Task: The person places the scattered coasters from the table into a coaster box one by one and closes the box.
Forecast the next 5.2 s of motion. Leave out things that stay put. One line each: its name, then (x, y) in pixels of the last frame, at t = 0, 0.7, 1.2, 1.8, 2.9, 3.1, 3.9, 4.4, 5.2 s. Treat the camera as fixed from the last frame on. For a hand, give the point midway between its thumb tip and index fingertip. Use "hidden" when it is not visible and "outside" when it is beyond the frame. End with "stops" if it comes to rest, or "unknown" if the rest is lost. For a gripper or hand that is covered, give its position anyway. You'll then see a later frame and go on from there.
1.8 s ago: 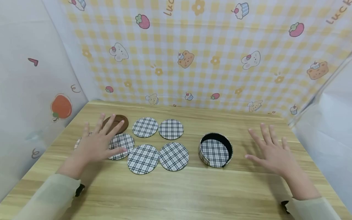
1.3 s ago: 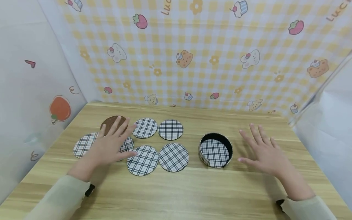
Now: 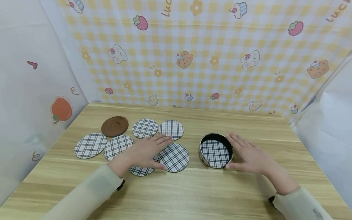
round black-and-white plaid coaster: (174, 158) (174, 158) (174, 158) (175, 157) (182, 157) (185, 157) (201, 150) (211, 149) (219, 148)
left hand: (168, 155) (175, 159) (175, 160) (175, 158) (180, 158) (183, 158) (199, 152) (209, 150) (218, 149)

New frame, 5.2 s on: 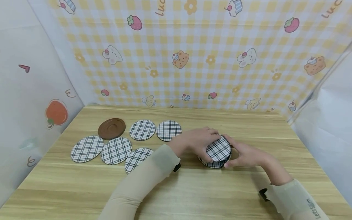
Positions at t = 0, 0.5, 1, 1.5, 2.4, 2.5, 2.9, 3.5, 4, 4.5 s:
round black-and-white plaid coaster: (169, 130) (169, 130) (169, 130) (169, 130) (169, 130) (169, 130) (169, 130) (169, 132) (169, 134) (174, 137)
left hand: (216, 149) (217, 151) (210, 145) (192, 137) (168, 131) (168, 131) (168, 131) (168, 132) (167, 134) (172, 136)

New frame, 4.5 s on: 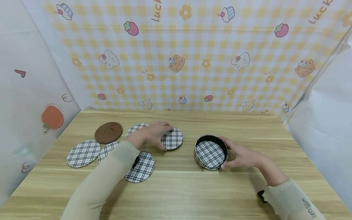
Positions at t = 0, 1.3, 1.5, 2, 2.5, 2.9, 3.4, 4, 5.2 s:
round black-and-white plaid coaster: (171, 138) (187, 140) (191, 141) (200, 144) (210, 149) (213, 150) (215, 150) (210, 154) (210, 154)
left hand: (169, 139) (185, 141) (189, 142) (198, 145) (207, 151) (211, 152) (212, 152) (204, 149) (150, 146)

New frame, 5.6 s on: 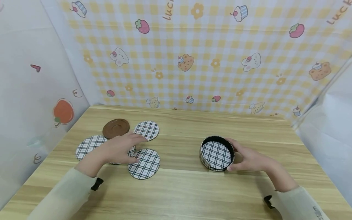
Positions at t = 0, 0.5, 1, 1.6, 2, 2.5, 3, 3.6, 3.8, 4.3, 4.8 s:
round black-and-white plaid coaster: (144, 164) (144, 164) (144, 164) (143, 163) (144, 164) (146, 162) (158, 160) (169, 158) (173, 157) (185, 154) (200, 151)
left hand: (140, 152) (131, 160) (138, 163) (140, 164) (140, 165) (142, 163) unknown

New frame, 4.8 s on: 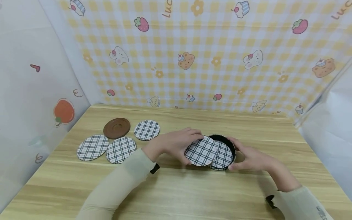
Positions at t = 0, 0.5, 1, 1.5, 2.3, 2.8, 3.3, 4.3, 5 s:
round black-and-white plaid coaster: (201, 150) (210, 148) (217, 148) (219, 150) (218, 154) stops
left hand: (196, 150) (205, 148) (212, 148) (215, 149) (213, 148) (189, 139) (161, 130) (147, 130) (147, 131)

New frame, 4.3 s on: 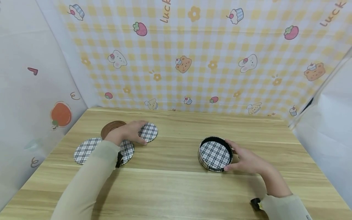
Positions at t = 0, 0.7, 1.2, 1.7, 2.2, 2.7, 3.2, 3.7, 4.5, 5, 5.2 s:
round black-and-white plaid coaster: (147, 132) (148, 132) (149, 133) (153, 135) (159, 137) (164, 140) (172, 141) (183, 143) (208, 146) (218, 148) (221, 150)
left hand: (145, 132) (145, 133) (146, 134) (149, 136) (154, 138) (160, 141) (167, 143) (178, 146) (204, 149) (213, 152) (217, 152)

